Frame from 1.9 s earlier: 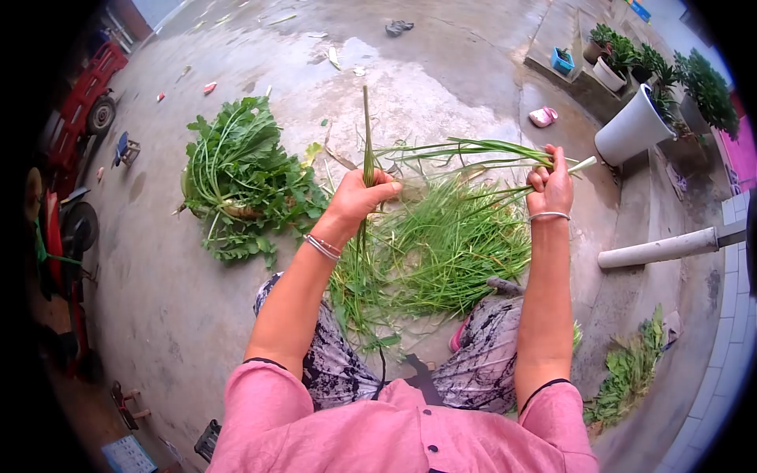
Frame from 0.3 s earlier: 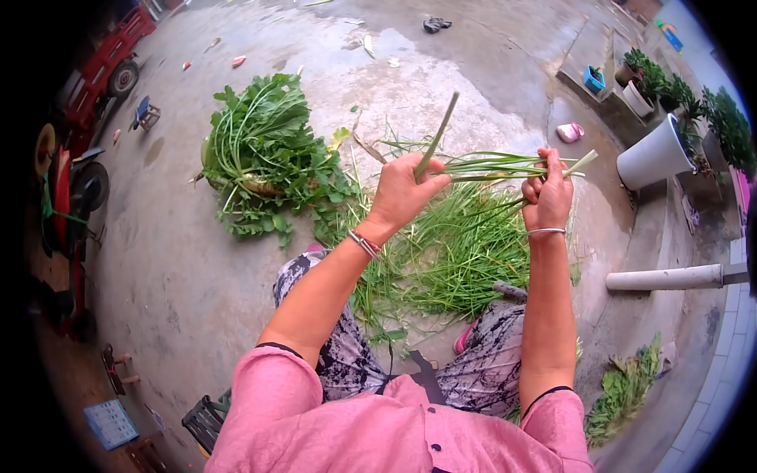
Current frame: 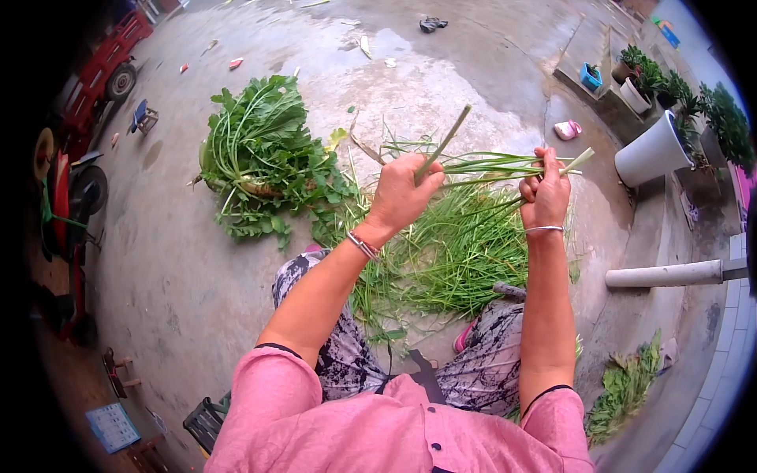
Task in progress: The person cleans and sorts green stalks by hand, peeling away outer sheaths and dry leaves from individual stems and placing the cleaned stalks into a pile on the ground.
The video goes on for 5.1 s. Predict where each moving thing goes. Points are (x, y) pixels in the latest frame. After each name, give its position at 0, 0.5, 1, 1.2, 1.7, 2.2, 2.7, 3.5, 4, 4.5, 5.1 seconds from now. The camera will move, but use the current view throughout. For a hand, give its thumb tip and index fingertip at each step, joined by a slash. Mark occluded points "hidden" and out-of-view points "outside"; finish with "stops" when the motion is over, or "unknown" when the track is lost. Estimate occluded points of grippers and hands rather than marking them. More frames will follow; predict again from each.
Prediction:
bunch of long green stalks: (524, 171) (522, 170) (515, 177) (514, 181) (516, 209) (514, 209) (571, 200) (564, 212) (552, 212) (529, 205) (533, 215)
green stalk with long leaves: (420, 174) (415, 171) (384, 161) (374, 154) (358, 150) (321, 147) (290, 143) (375, 169) (423, 188) (456, 212) (441, 205)
thin single green stem: hidden hidden (477, 163) (476, 165) (468, 173) (419, 134) hidden hidden hidden hidden hidden
left hand: (441, 175)/(437, 169) (439, 174)/(435, 170) (417, 155)/(420, 155) (406, 150)/(409, 146) (391, 145)/(389, 136) (332, 121)/(326, 117) (320, 136)/(314, 124) (403, 166)/(408, 168) (454, 196)/(459, 184) (480, 226)/(476, 228) (467, 216)/(463, 221)
right hand: (552, 152)/(540, 153) (552, 152)/(540, 154) (536, 152)/(527, 156) (520, 161)/(517, 161) (498, 184)/(500, 176) (502, 178)/(503, 186) (614, 166)/(600, 167) (615, 174)/(605, 177) (597, 165)/(588, 168) (571, 154)/(560, 161) (578, 149)/(555, 140)

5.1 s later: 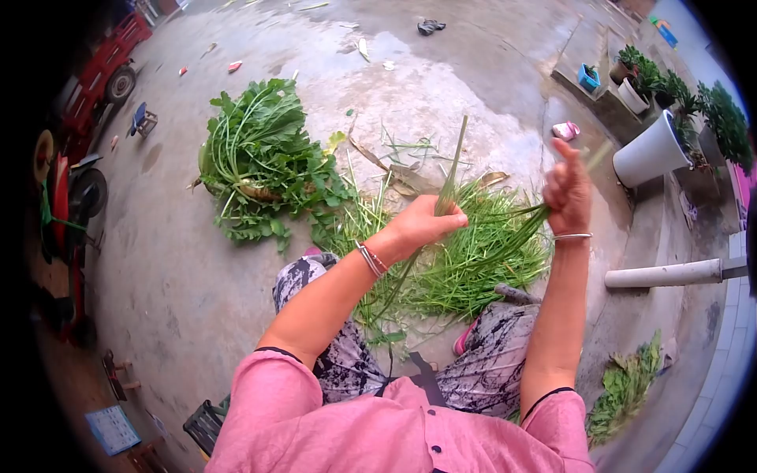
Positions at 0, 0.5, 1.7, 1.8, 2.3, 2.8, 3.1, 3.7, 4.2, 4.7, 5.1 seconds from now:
bunch of long green stalks: (532, 218) (519, 235) (484, 233) (476, 232) (502, 224) (484, 226) (504, 218) (505, 225) (494, 225) (516, 226) (503, 230)
green stalk with long leaves: (441, 208) (429, 225) (406, 199) (408, 198) (412, 202) (437, 208) (458, 188) (468, 198) (450, 204) (482, 187) (464, 190)
left hand: (466, 219)/(463, 224) (456, 235)/(446, 236) (437, 198)/(433, 192) (441, 198)/(439, 194) (437, 208)/(437, 211) (453, 218)/(452, 212) (416, 200)/(416, 196) (395, 182)/(392, 161) (318, 171)/(315, 151) (300, 365)/(292, 355) (222, 274)/(208, 269)
right hand: (578, 152)/(555, 143) (527, 164)/(527, 168) (450, 209)/(441, 191) (445, 210)/(433, 194) (481, 183)/(476, 178) (454, 195)/(455, 195) (498, 168)/(496, 164) (499, 172)/(500, 172) (513, 164)/(514, 163) (543, 160)/(540, 160) (517, 168)/(517, 169)

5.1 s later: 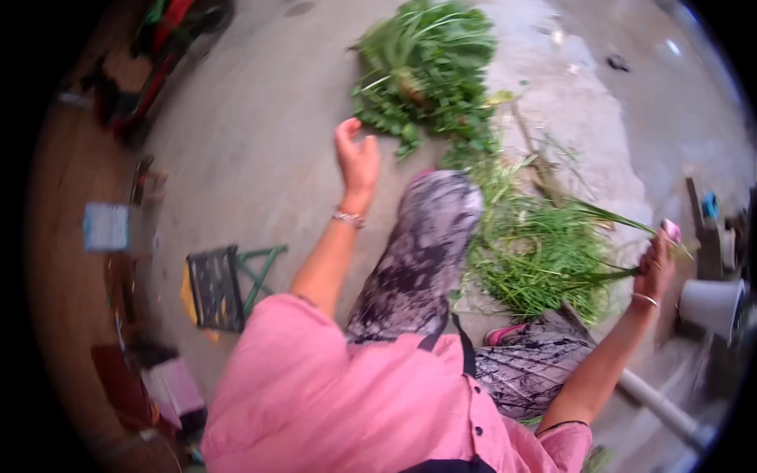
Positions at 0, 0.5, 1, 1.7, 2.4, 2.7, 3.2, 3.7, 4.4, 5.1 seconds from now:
bunch of long green stalks: (621, 270) (629, 270) (622, 264) (644, 283) (631, 262) (631, 264) (625, 264) (619, 261) (629, 256) (637, 273)
green stalk with long leaves: (615, 219) (619, 229) (610, 235) (595, 225) (605, 228) (606, 232) (606, 230) (596, 227) hidden hidden
left hand: (368, 135)/(354, 121) (618, 232)/(621, 217) (621, 230)/(618, 230) (602, 230)/(597, 232) (610, 219)/(609, 230) (610, 222)/(609, 230) (614, 238)/(613, 236) (610, 234)/(607, 233) (619, 205)/(613, 225) (585, 171)/(586, 166)
right hand: (660, 233)/(658, 234) (646, 225)/(641, 228) (628, 214)/(622, 225) (672, 238)/(666, 244) (655, 218)/(642, 220) (657, 224)/(645, 224) (653, 222)/(641, 223) (638, 218)/(628, 218) (669, 236)/(661, 231) (696, 267)/(692, 261)

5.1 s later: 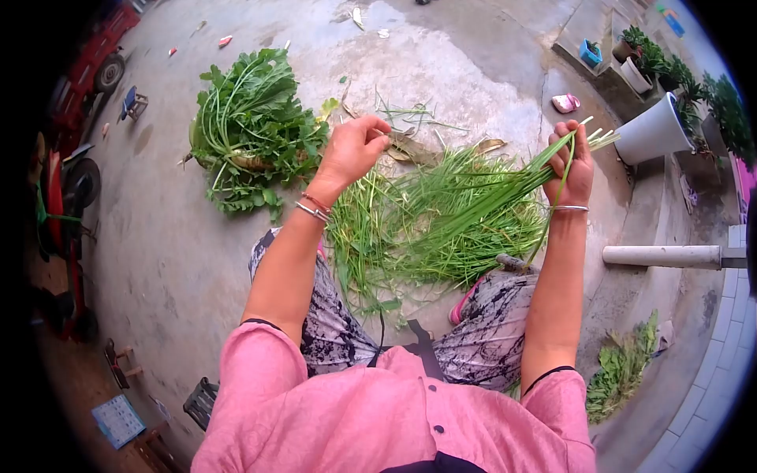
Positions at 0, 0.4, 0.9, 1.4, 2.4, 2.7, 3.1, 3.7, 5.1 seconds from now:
bunch of long green stalks: (515, 186) (511, 176) (501, 163) (530, 164) (565, 194) (565, 199) (561, 205) (565, 192) (462, 190)
left hand: (385, 138)/(386, 132) (428, 152)/(434, 152) (470, 196)/(466, 190) (374, 109)/(376, 110) (376, 146)/(379, 135) (380, 128)/(379, 123) (395, 135)/(394, 133) (422, 173)/(420, 169) (422, 126)/(426, 117)
right hand: (583, 128)/(572, 125) (576, 128)/(564, 125) (558, 115)/(544, 114) (611, 139)/(599, 132) (642, 162)/(639, 168) (649, 167)/(644, 177) (651, 169)/(646, 180) (645, 168)/(642, 178) (460, 148)/(441, 159)

